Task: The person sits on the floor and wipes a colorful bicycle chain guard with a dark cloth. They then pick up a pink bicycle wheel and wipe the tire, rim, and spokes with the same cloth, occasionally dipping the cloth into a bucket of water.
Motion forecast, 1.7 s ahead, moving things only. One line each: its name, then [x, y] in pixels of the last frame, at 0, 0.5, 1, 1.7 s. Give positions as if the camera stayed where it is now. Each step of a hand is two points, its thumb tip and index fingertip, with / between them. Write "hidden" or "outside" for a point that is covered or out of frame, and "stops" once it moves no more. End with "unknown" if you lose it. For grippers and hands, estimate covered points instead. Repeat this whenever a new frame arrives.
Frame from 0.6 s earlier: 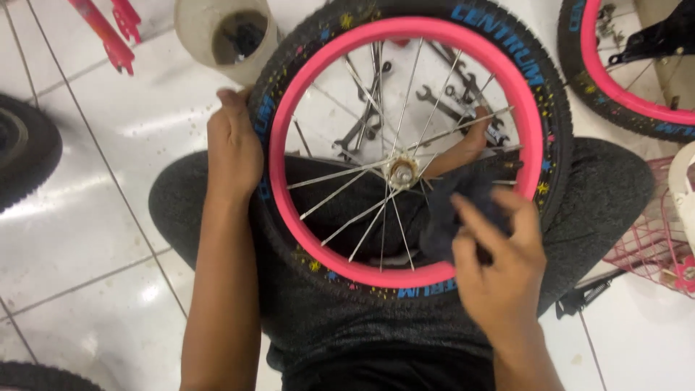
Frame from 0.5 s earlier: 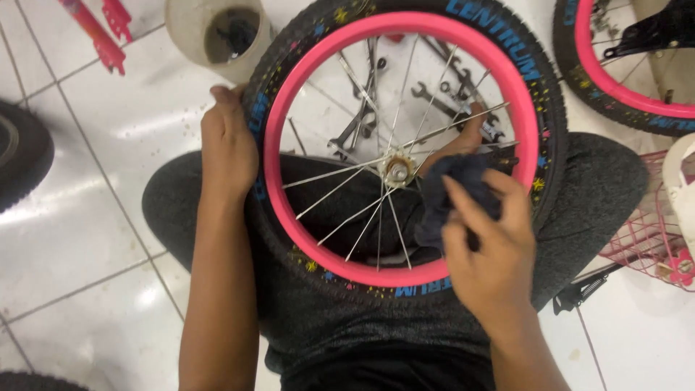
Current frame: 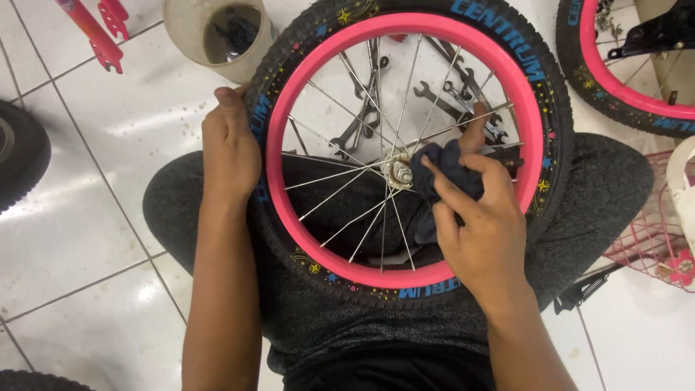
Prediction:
dark cloth: [443, 182] [427, 164] [428, 160] [441, 201]
right hand: [444, 203]/[433, 174] [438, 170]/[400, 162] [439, 168]/[405, 159] [453, 217]/[415, 196]

